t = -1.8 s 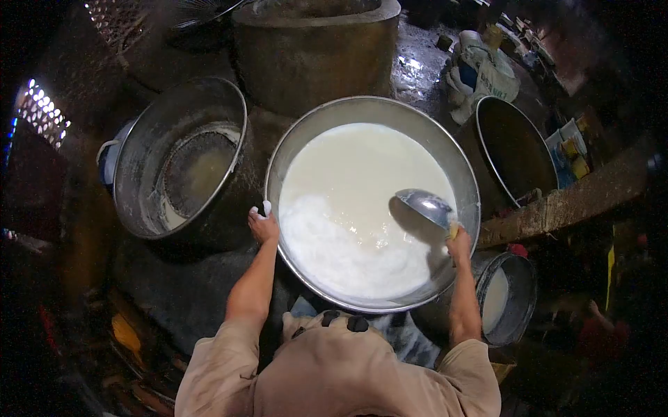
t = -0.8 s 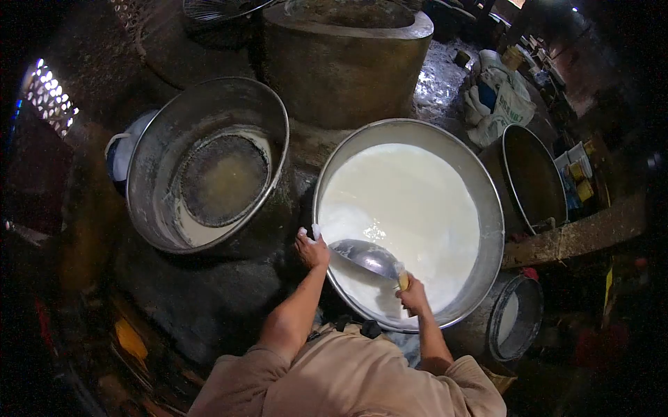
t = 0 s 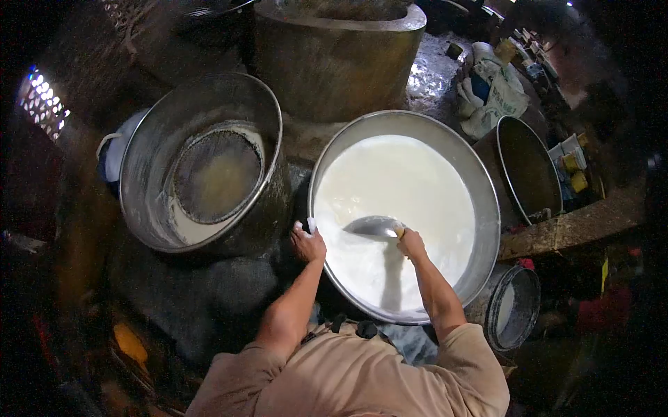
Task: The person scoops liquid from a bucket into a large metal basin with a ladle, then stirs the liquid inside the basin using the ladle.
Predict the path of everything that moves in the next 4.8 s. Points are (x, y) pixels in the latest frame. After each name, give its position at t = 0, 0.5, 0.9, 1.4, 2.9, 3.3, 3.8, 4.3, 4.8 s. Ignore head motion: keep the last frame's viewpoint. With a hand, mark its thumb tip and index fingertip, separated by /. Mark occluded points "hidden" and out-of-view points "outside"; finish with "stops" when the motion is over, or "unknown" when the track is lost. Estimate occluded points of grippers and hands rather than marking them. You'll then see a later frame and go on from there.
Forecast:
metal ladle with wooden handle: (377, 226) (422, 274) (466, 240) (422, 243) (385, 234) (419, 269) (466, 241) (424, 241) (379, 258)
right hand: (403, 241)/(404, 236) (444, 290)/(446, 281) (491, 269)/(494, 257) (441, 266)/(443, 258) (411, 245)/(412, 241) (438, 282)/(441, 278) (494, 268)/(496, 255) (443, 263)/(446, 257) (404, 289)/(406, 276)

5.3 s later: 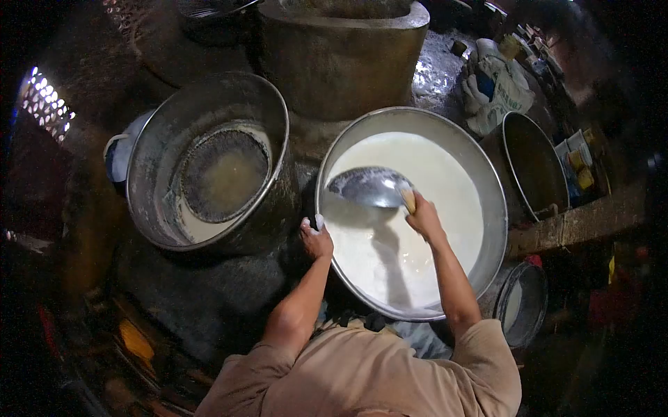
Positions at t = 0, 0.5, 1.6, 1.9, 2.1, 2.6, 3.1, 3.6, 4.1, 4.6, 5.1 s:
metal ladle with wooden handle: (375, 188) (389, 231) (463, 222) (431, 236) (412, 246) (382, 258) (375, 192) (404, 244) (448, 277) (460, 220) (410, 247)
right hand: (411, 214)/(413, 199) (414, 244)/(415, 238) (480, 251)/(483, 243) (453, 259)/(453, 253) (433, 271)/(433, 264) (414, 287)/(414, 271) (405, 211)/(407, 200) (425, 254)/(427, 252) (473, 294)/(475, 282) (478, 250)/(481, 241) (432, 270)/(432, 262)

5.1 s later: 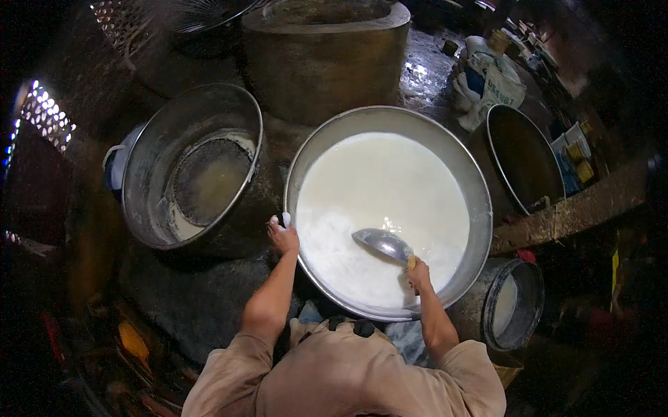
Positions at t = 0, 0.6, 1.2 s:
metal ladle with wooden handle: (386, 245) (351, 240) (354, 217)
right hand: (409, 269)/(410, 260) (395, 271)/(391, 249) (383, 229)/(383, 223)

